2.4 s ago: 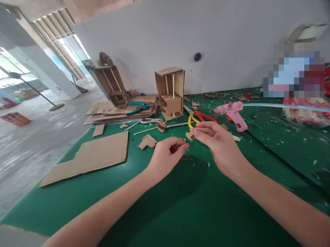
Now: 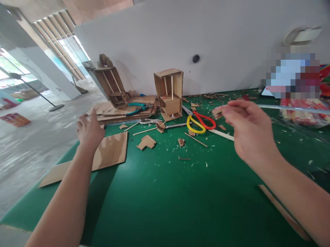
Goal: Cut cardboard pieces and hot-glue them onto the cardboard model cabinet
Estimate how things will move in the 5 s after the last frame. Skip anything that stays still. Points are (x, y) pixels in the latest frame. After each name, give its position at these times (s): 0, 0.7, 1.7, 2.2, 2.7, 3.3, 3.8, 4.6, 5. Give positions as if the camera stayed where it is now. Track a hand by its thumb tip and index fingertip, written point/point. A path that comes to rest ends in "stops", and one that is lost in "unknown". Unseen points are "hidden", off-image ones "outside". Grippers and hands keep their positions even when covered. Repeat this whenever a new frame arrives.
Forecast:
small folded cardboard piece: (218, 113) (182, 143) (175, 138) (176, 140) (179, 146) (180, 146) (179, 143) (178, 141) (179, 145)
thin short cardboard strip: (184, 158) (184, 158) (184, 158) (186, 142) (185, 143) (185, 144) (184, 148) (186, 142) (186, 141)
left hand: (109, 124)/(103, 111) (183, 152)/(184, 141) (176, 142)/(176, 136) (176, 143)/(176, 137) (178, 146)/(181, 142) (178, 145)/(180, 142) (177, 142)/(178, 140) (176, 141)/(177, 138) (178, 147)/(180, 139)
right hand: (222, 110)/(228, 106) (184, 145)/(184, 137) (190, 146)/(189, 144) (191, 144)/(187, 147) (189, 144)/(185, 145) (190, 145)/(186, 148) (189, 148)/(186, 154) (191, 143)/(190, 144) (190, 142)/(188, 144)

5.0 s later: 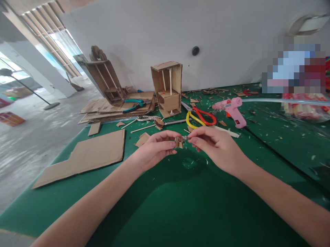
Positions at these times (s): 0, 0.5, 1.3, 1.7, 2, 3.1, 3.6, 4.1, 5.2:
thin short cardboard strip: (186, 139) (185, 143) (185, 151) (186, 148) (184, 154) (200, 123) (187, 139) (186, 141) (198, 124)
left hand: (177, 144)/(179, 137) (179, 146)/(183, 139) (176, 143)/(178, 137) (177, 144)/(179, 139) (174, 139)/(176, 134) (179, 142)/(180, 125) (181, 145)/(180, 131) (184, 147)/(182, 134) (183, 144)/(182, 135)
right hand: (190, 139)/(187, 141) (188, 142)/(185, 146) (189, 146)/(187, 153) (188, 144)/(187, 150) (187, 148)/(185, 155) (203, 123)/(202, 125) (190, 138)/(187, 140) (188, 141)/(186, 144) (201, 126)/(200, 127)

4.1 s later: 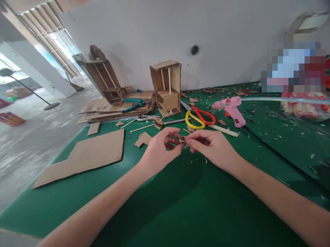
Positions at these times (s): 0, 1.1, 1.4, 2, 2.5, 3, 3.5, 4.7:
small folded cardboard piece: (181, 140) (181, 138) (181, 137) (178, 131) (176, 132) stops
thin short cardboard strip: (185, 140) (196, 123) (197, 123) (191, 132) (192, 143) (186, 143) (185, 141) hidden
left hand: (183, 146)/(181, 133) (182, 144)/(181, 134) (181, 137)/(180, 131) (177, 135)/(176, 125) (178, 135)/(175, 126) (177, 136)/(174, 129) (180, 139)/(176, 132) (174, 140)/(176, 132)
right hand: (186, 141)/(185, 143) (200, 125)/(198, 127) (201, 124)/(200, 125) (194, 134)/(192, 133) (199, 136)/(189, 130) (194, 143)/(188, 146) (194, 143)/(187, 145) unknown

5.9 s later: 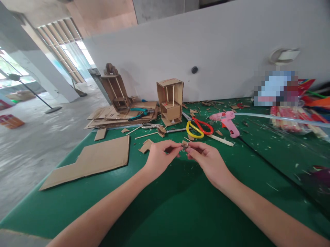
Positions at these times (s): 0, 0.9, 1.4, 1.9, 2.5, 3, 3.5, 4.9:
small folded cardboard piece: hidden hidden hidden hidden hidden (169, 143) (168, 143) (180, 146)
left hand: (181, 148)/(182, 149) (183, 153)/(186, 142) (180, 154)/(185, 152) (180, 145)/(181, 147) (179, 142)/(177, 144) (155, 126)/(157, 135) (169, 147)/(172, 143) (180, 150)/(178, 145)
right hand: (186, 149)/(185, 145) (190, 150)/(186, 146) (187, 153)/(185, 151) (188, 153)/(185, 151) (194, 142)/(191, 138) (189, 148)/(187, 145) (191, 148)/(187, 140) (186, 152)/(186, 148)

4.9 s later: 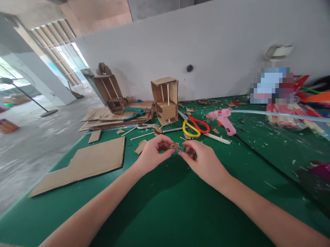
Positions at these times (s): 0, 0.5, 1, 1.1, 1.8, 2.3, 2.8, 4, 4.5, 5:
round cardboard wheel on a stick: (157, 130) (157, 130) (157, 130) (157, 130) (158, 130) (168, 135) (172, 142) (173, 154) stops
small folded cardboard piece: (181, 151) (180, 151) (179, 152) (179, 152) (190, 142) (191, 140) (186, 146) (196, 145) (194, 139) (193, 142)
left hand: (175, 150)/(172, 145) (175, 151)/(173, 147) (174, 152)/(177, 146) (176, 153)/(178, 148) (160, 135)/(156, 121) (165, 141)/(171, 130) (170, 149)/(177, 137) (173, 150)/(171, 135) (169, 88)/(157, 66) (163, 97)/(160, 74)
right hand: (181, 152)/(181, 148) (190, 147)/(189, 153) (183, 156)/(178, 136) (182, 155)/(176, 145) (192, 139)/(188, 133) (187, 144)/(184, 134) (186, 150)/(181, 142) (193, 133)/(193, 132) (189, 140)/(189, 135) (186, 145)/(185, 138)

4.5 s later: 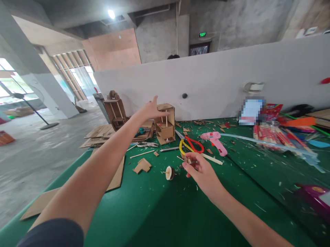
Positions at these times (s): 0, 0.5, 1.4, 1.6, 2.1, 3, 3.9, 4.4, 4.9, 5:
open cardboard model cabinet: (165, 124) (165, 124) (163, 128) (162, 131) (155, 144) (157, 142) (160, 144) (165, 140) (165, 149) (166, 146)
small folded cardboard piece: (188, 161) (186, 163) (182, 179) hidden hidden hidden (173, 116) (173, 117) (168, 121) (170, 121)
left hand: (167, 115)/(158, 97) (162, 123)/(161, 104) (162, 126)/(164, 108) (155, 124)/(162, 108) (144, 131)/(157, 116) (146, 137)/(162, 115) (162, 137)/(158, 124) (160, 132)/(158, 116) (159, 136)/(161, 119) (160, 138)/(161, 120)
right hand: (183, 162)/(183, 157) (181, 166)/(180, 159) (184, 182)/(179, 179) (185, 178)/(181, 174) (188, 168)/(183, 164) (173, 151)/(173, 146) (175, 119)/(170, 111) (171, 124)/(171, 115) (168, 127)/(167, 118) (169, 127)/(168, 119)

